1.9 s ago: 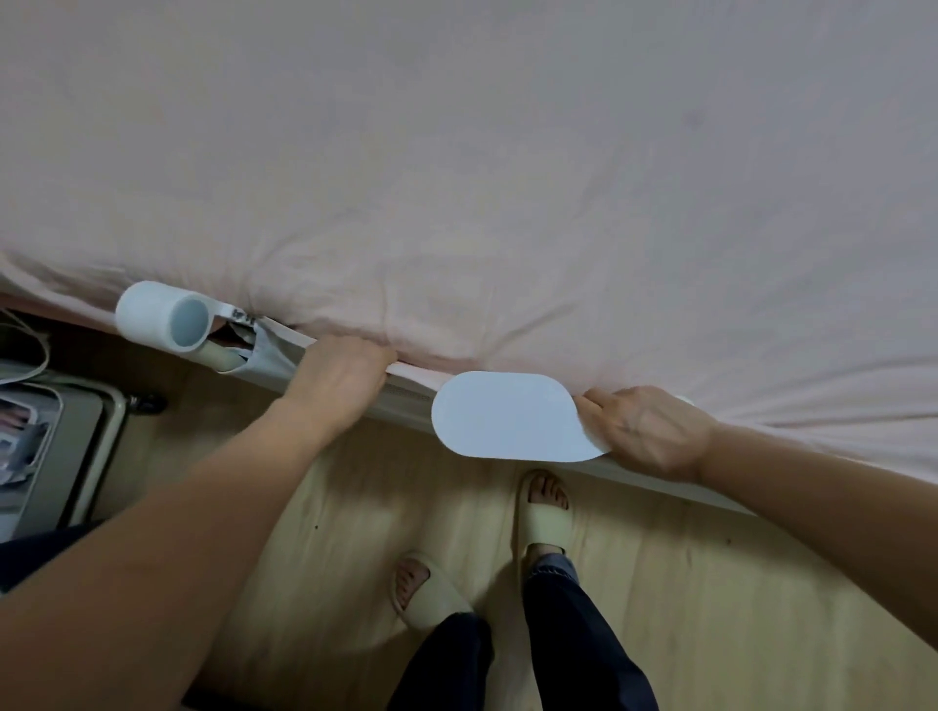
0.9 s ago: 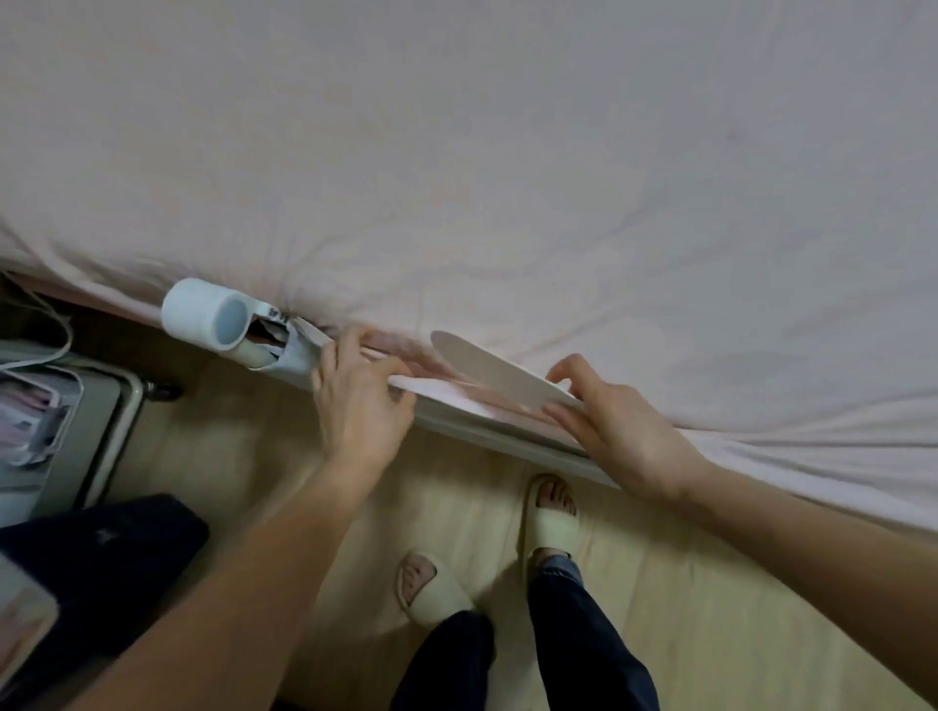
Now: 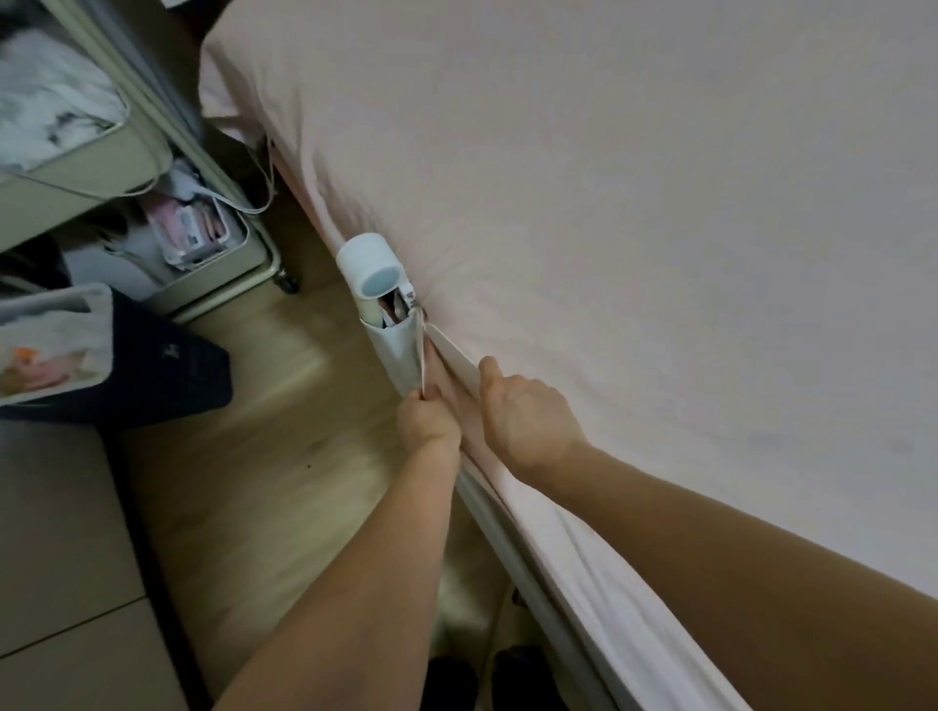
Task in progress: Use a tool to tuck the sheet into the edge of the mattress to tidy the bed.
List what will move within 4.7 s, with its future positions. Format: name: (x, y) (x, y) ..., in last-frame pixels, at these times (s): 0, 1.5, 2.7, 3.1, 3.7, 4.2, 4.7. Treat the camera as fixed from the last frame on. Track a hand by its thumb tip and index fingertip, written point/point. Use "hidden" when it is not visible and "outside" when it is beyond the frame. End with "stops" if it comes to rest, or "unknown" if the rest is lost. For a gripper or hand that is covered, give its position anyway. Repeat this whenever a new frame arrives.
white plastic sheet-tucking paddle: (460, 365) (425, 345) (472, 385) (477, 394) (469, 372) (444, 344) (436, 338)
pale pink bed sheet: (630, 249) (600, 223) (618, 259) (618, 270) (626, 230) (605, 206) (590, 197)
left hand: (427, 382)/(440, 395) (430, 403)/(435, 407) (476, 412)/(478, 419) (457, 384)/(469, 399) (419, 340)/(414, 355) (386, 265)/(345, 241) (386, 258)/(354, 242)
right hand: (497, 390)/(486, 376) (438, 390)/(441, 363) (502, 394)/(499, 394) (498, 416)/(496, 423) (495, 385)/(500, 393) (470, 365)/(468, 366) (462, 361)/(449, 362)

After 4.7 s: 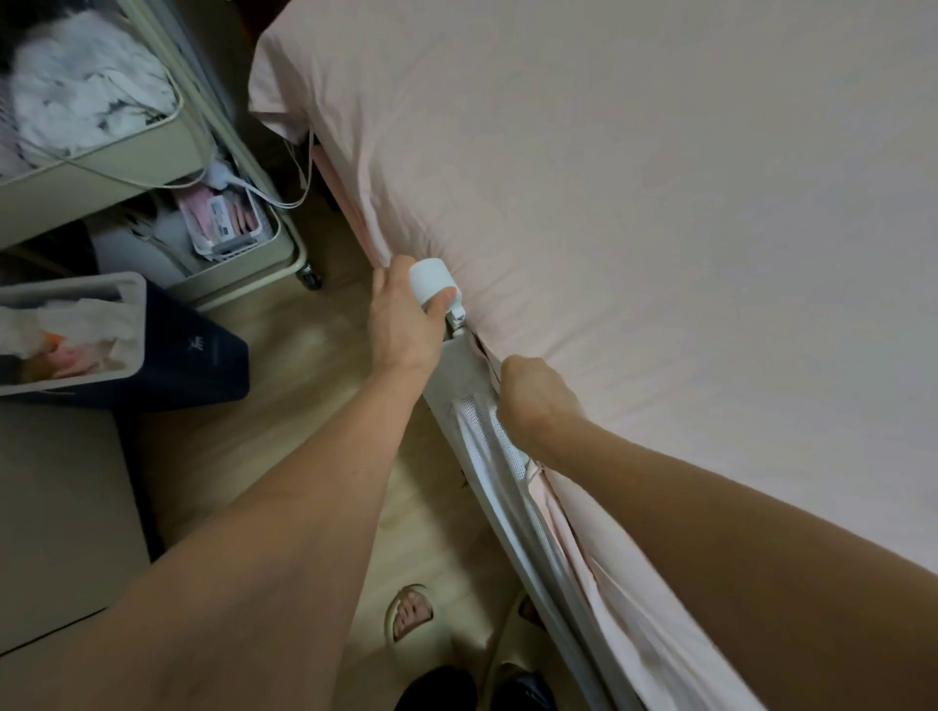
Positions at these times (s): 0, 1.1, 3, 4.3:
white plastic sheet-tucking paddle: (494, 369) (557, 494) outside outside
pale pink bed sheet: (667, 249) (695, 339) (888, 604) outside
left hand: (449, 285)/(417, 265) (473, 396)/(446, 381) (654, 700)/(661, 710) outside
right hand: (519, 395)/(505, 394) (583, 511)/(586, 528) outside outside

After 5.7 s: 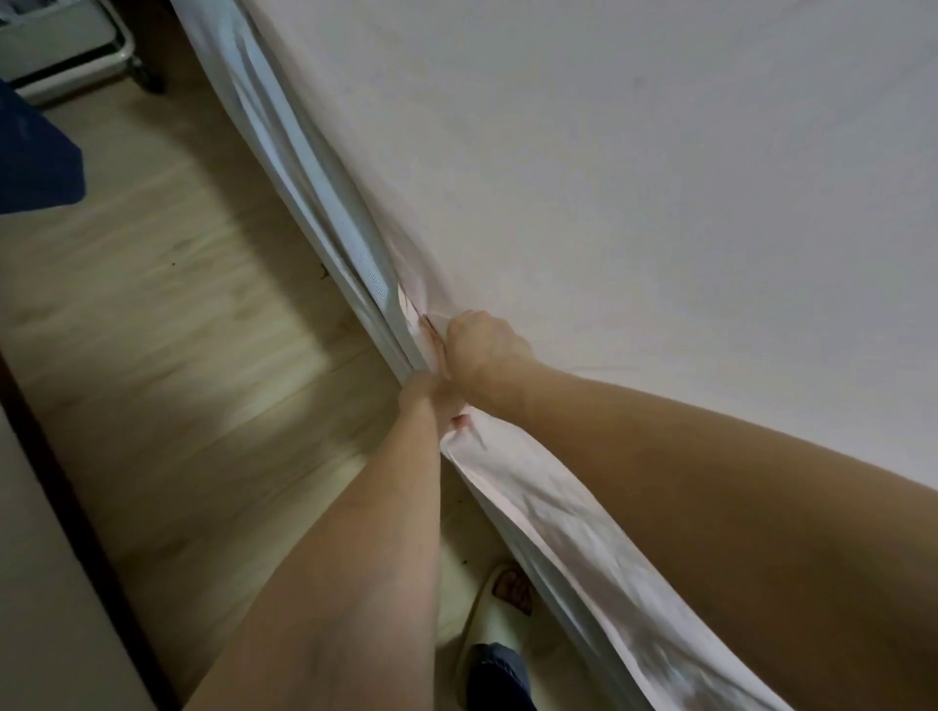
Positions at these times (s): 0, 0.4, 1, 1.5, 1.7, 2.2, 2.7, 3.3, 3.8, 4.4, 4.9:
white plastic sheet-tucking paddle: (440, 325) (490, 378) (429, 284) (434, 299) (415, 266) (424, 283) (446, 309) (491, 367) (529, 425) (572, 491) (609, 534)
pale pink bed sheet: (645, 198) (657, 211) (646, 157) (607, 136) (605, 97) (594, 110) (586, 145) (650, 182) (655, 239) (700, 319) (765, 390)
left hand: (455, 390)/(458, 388) (514, 443)/(512, 442) (459, 366)/(464, 377) (442, 352)/(438, 350) (433, 321)/(430, 322) (433, 286)/(438, 310) (454, 353)/(457, 342) (479, 392)/(481, 396) (504, 439)/(520, 428) (551, 485)/(549, 505) (610, 545)/(601, 563)
right hand: (466, 338)/(460, 335) (519, 395)/(515, 384) (466, 327)/(459, 300) (466, 318)/(461, 312) (460, 298)/(463, 297) (446, 312)/(438, 312) (466, 330)/(459, 325) (518, 408)/(519, 370) (512, 403)/(500, 387) (608, 516)/(602, 496) (661, 583)/(647, 563)

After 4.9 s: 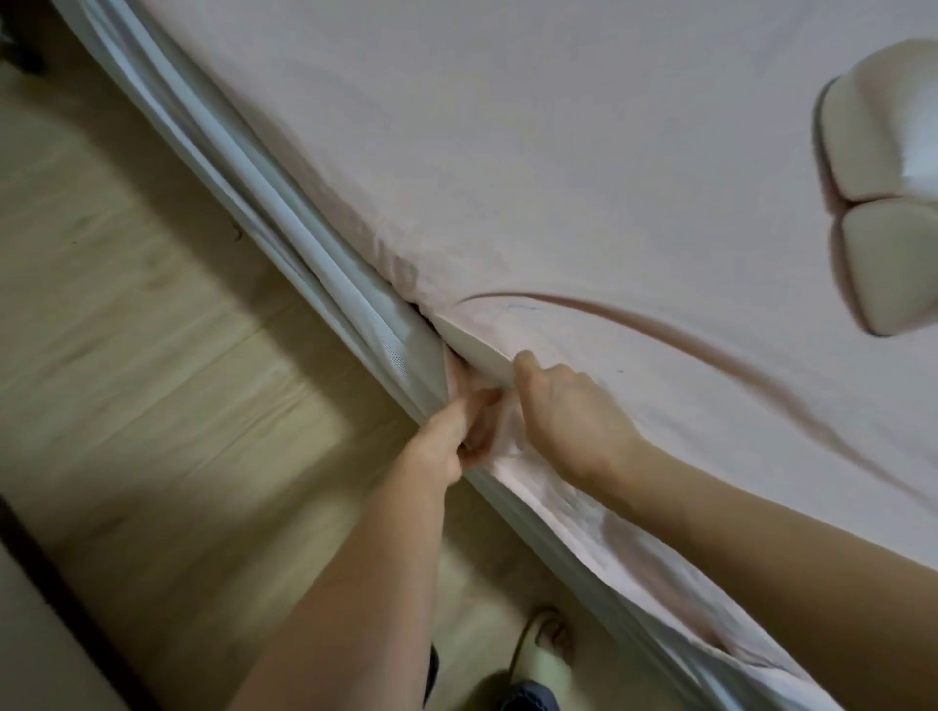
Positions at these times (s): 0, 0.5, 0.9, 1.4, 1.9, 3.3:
white plastic sheet-tucking paddle: (482, 355) (510, 394) (508, 401) (548, 441) (596, 492) (723, 686)
pale pink bed sheet: (601, 191) (667, 257) (663, 262) (655, 271) (697, 321) (782, 474)
left hand: (507, 393)/(498, 409) (506, 461)/(502, 468) (508, 457)/(526, 469) (558, 484)/(572, 480) (616, 536)/(633, 531) (625, 580)/(618, 578)
right hand: (534, 389)/(520, 376) (565, 404)/(547, 387) (549, 440)/(530, 425) (581, 462)/(569, 452) (626, 514)/(619, 520) outside

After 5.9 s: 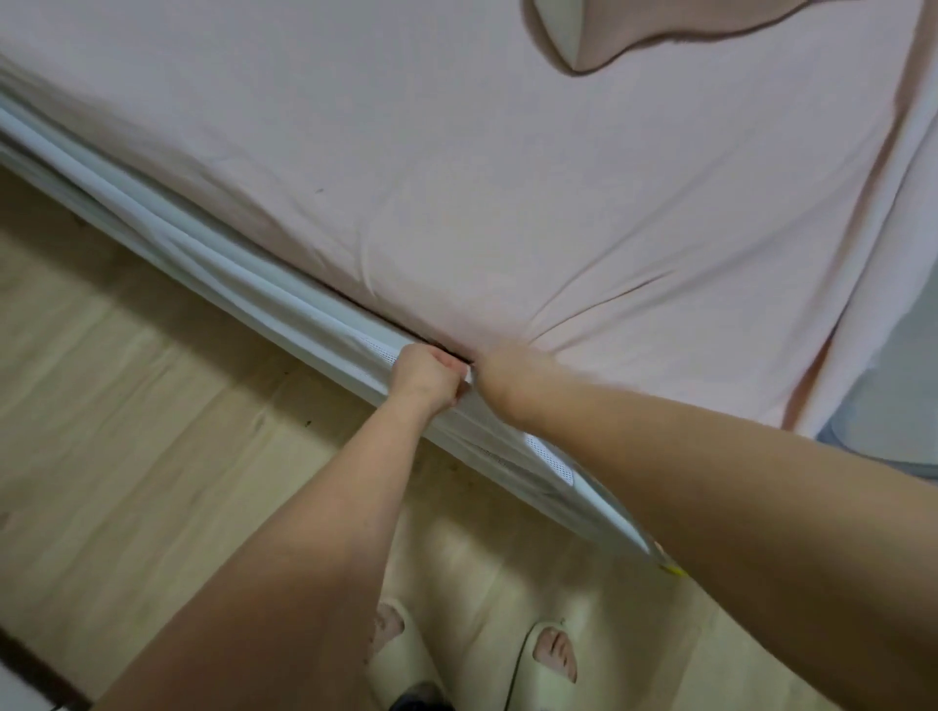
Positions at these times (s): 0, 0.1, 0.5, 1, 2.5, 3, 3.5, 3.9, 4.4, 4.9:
white plastic sheet-tucking paddle: hidden (506, 376) (565, 398) (702, 363) (751, 409) (661, 449) (640, 470) (644, 470) (587, 434) (581, 420)
pale pink bed sheet: hidden (483, 168) (522, 134) (558, 154) (565, 141) (580, 180) (551, 188) (546, 201) (538, 206) (524, 198)

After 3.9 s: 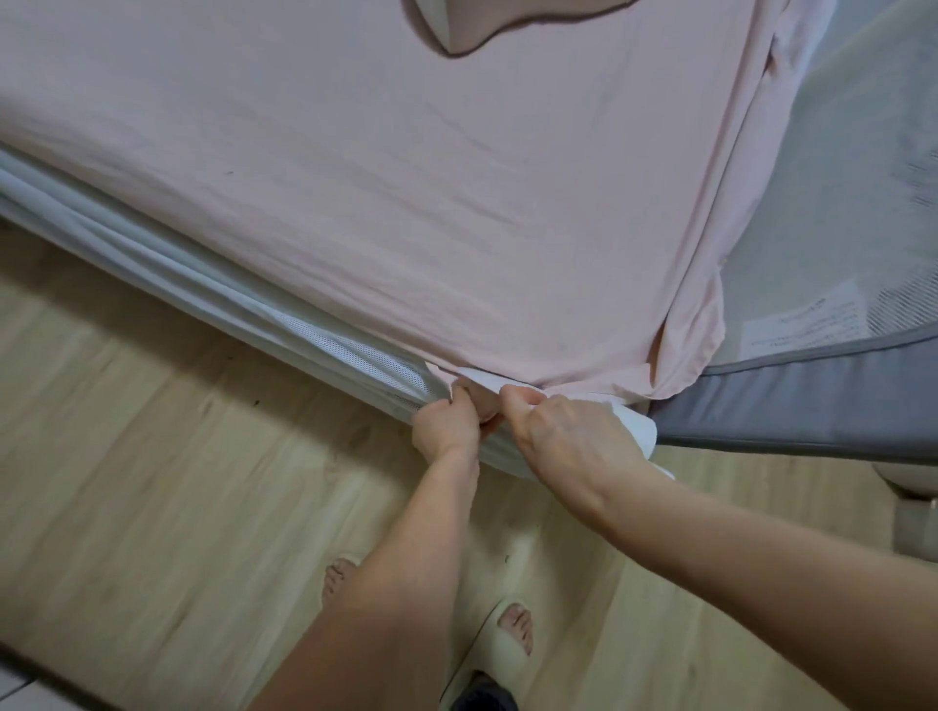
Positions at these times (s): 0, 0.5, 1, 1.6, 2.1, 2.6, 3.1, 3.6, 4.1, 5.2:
white plastic sheet-tucking paddle: (492, 381) (463, 365) (469, 360) (487, 360) (535, 359) (639, 372) (701, 293) (677, 343) (762, 311) (693, 389)
pale pink bed sheet: (403, 169) (401, 174) (397, 169) (396, 166) (393, 149) (453, 141) (451, 137) (461, 145) (472, 145) (484, 132)
left hand: (459, 384)/(475, 407) (466, 407)/(474, 413) (447, 385)/(463, 362) (443, 380)/(459, 355) (469, 375)/(478, 369) (562, 389)/(560, 395) (582, 382)/(574, 391) (643, 397)/(601, 390) (624, 384)/(613, 381) (610, 392)/(625, 401)
right hand: (552, 411)/(520, 386) (492, 385)/(480, 371) (484, 358)/(488, 355) (505, 359)/(505, 364) (568, 330)/(586, 352) (679, 341)/(685, 349) (731, 348)/(729, 360) (721, 375)/(722, 380) (835, 339)/(795, 319) (740, 361)/(736, 376)

